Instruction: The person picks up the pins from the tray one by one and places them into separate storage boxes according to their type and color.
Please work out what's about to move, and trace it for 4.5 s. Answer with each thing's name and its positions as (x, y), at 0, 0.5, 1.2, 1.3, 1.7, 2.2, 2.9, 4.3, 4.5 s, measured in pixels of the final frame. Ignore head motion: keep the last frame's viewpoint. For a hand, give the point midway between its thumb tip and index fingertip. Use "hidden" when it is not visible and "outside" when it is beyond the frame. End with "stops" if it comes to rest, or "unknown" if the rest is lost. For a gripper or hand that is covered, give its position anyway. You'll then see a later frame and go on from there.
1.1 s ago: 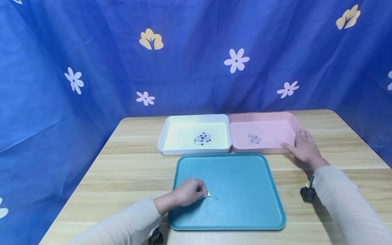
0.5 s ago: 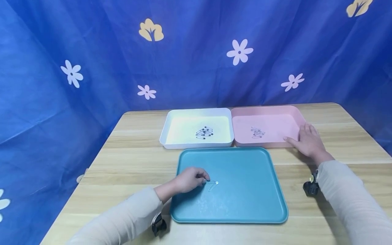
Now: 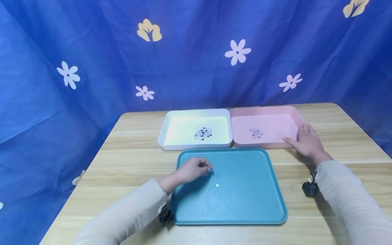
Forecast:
silver safety pin: (212, 173) (230, 149) (251, 129) stops
left hand: (200, 170) (216, 150) (238, 128) (240, 128) (240, 127) (239, 127) (238, 129) (204, 188) (204, 191)

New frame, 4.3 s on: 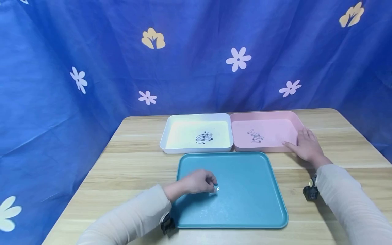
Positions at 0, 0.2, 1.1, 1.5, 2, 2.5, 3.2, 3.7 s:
silver safety pin: (215, 191) (216, 191) (222, 181) (233, 160) (245, 141) (252, 136) hidden hidden
left hand: (206, 190) (205, 193) (209, 183) (220, 162) (234, 143) (241, 135) (236, 134) (240, 135)

